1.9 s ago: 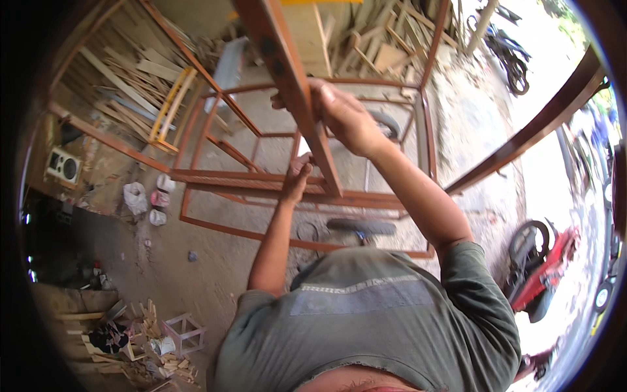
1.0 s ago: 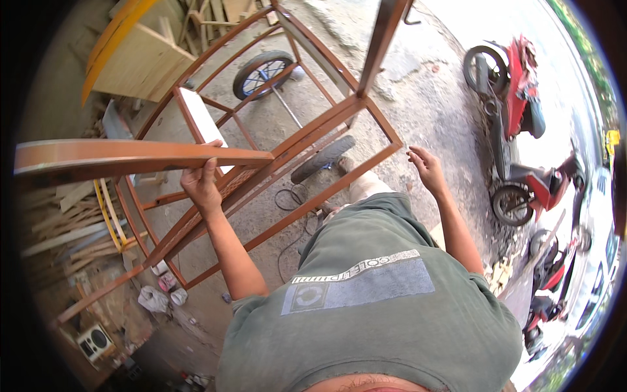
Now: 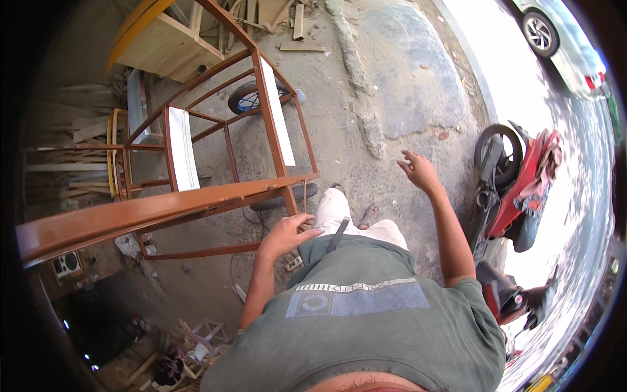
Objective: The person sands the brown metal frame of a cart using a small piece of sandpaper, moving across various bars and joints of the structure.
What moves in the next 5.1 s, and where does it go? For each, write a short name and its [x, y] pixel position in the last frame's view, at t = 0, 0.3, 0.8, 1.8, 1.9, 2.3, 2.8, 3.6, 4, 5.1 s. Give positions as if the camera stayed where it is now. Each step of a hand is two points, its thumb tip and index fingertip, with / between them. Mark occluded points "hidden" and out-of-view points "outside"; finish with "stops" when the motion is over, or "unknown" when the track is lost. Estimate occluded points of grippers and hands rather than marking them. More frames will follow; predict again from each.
small grey sandpaper sheet: [299, 96] [299, 96] [299, 96] [305, 92] [316, 92] [336, 53] outside [214, 18] [179, 54] [81, 262]
left hand: [319, 233]/[312, 220] [340, 169]/[329, 160] [289, 109]/[257, 110] [285, 99]/[252, 91] [291, 100]/[258, 92] [296, 84]/[266, 83] [297, 7]/[299, 13] [198, 25]/[205, 28] [218, 30]/[227, 41] outside
right hand: [399, 163]/[404, 155] [359, 135]/[361, 127] [360, 81]/[362, 80] [307, 96]/[310, 98] [319, 95]/[320, 97] [337, 47]/[337, 50] outside [228, 14]/[230, 24] [193, 48]/[190, 54] [104, 263]/[81, 277]

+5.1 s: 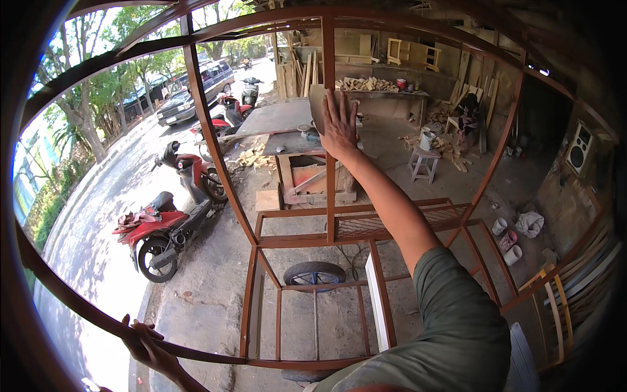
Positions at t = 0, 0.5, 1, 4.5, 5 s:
small grey sandpaper sheet: [323, 108] [342, 59] [291, 30] [517, 68] [431, 36]
left hand: [134, 324]/[123, 314] [139, 330]/[133, 319] [140, 328]/[133, 323] unknown
right hand: [316, 127]/[325, 99] [309, 72]/[326, 44] [249, 33]/[263, 8] [501, 59]/[508, 60] [406, 43]/[417, 23]

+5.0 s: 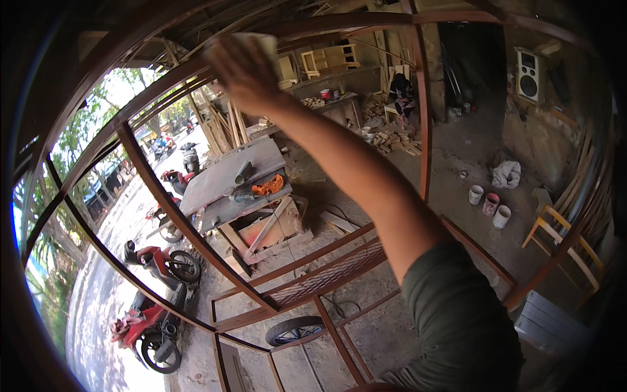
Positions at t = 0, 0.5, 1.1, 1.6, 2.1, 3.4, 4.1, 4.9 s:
small grey sandpaper sheet: [249, 53] [152, 105] [126, 131] [113, 153] [97, 159] [76, 165] [56, 208] [58, 200]
right hand: [221, 85]/[219, 52] [149, 126]/[139, 99] [117, 152]/[103, 129] [92, 165]/[84, 140] [83, 181]/[72, 160] [79, 187]/[67, 179] [49, 221]/[44, 213] [50, 215]/[47, 207]

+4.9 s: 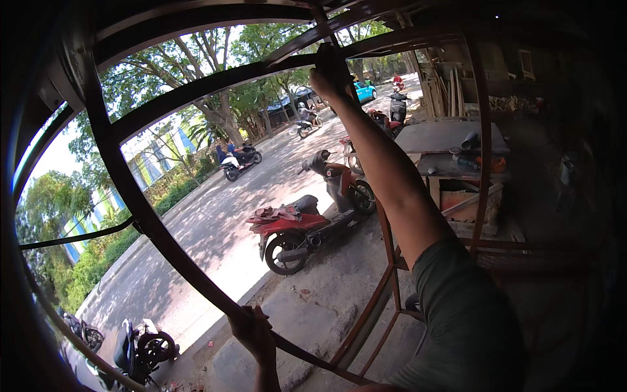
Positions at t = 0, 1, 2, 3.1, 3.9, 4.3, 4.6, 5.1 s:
small grey sandpaper sheet: [333, 62] [225, 85] [200, 77] [447, 307] [495, 311] [541, 328] [514, 276] [460, 238]
left hand: [257, 307]/[250, 309] [257, 310]/[248, 313] [243, 316]/[249, 318] [240, 113]/[233, 74] [345, 82]/[323, 52] [348, 93]/[325, 60] [317, 104]/[311, 69] [277, 130]/[275, 85]
right hand: [307, 70]/[310, 61] [191, 141]/[185, 103] [153, 127]/[153, 102] [452, 310]/[447, 305] [496, 323]/[489, 327] [539, 332]/[541, 324] [515, 290]/[518, 274] [452, 247]/[463, 220]

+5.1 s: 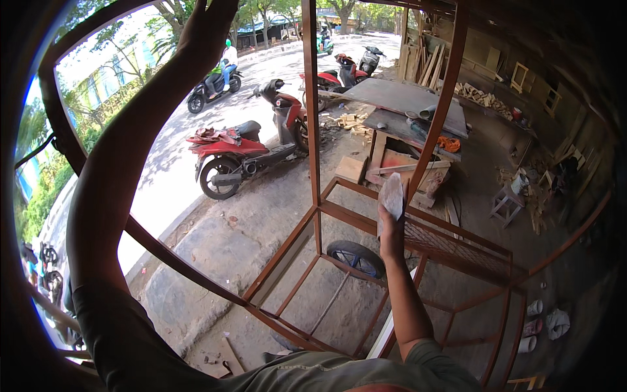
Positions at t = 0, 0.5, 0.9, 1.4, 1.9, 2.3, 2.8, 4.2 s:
small grey sandpaper sheet: [392, 199] outside [241, 9] [266, 10] [270, 2] [275, 0] [263, 2] [195, 30]
left hand: [222, 38]/outside [124, 255]/[91, 242] [133, 201]/[111, 184] [128, 205]/[107, 192] [126, 206]/[107, 195] [126, 200]/[106, 191] [128, 201]/[113, 190] [129, 205]/[109, 194]
right hand: [380, 205]/[400, 181] outside [239, 0]/outside [259, 1]/outside [261, 0]/outside outside outside [167, 32]/[203, 2]

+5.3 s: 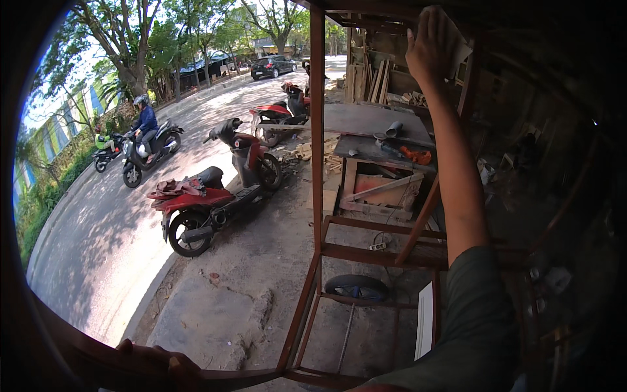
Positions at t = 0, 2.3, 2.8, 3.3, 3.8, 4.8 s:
small grey sandpaper sheet: [448, 41] [551, 101] [586, 132] [574, 116] [573, 112] [551, 91]
right hand: [398, 31]/[413, 11] [539, 91]/[550, 79] [578, 111]/[583, 108] [573, 123]/[579, 111] [574, 125]/[580, 111] [542, 95]/[546, 91]

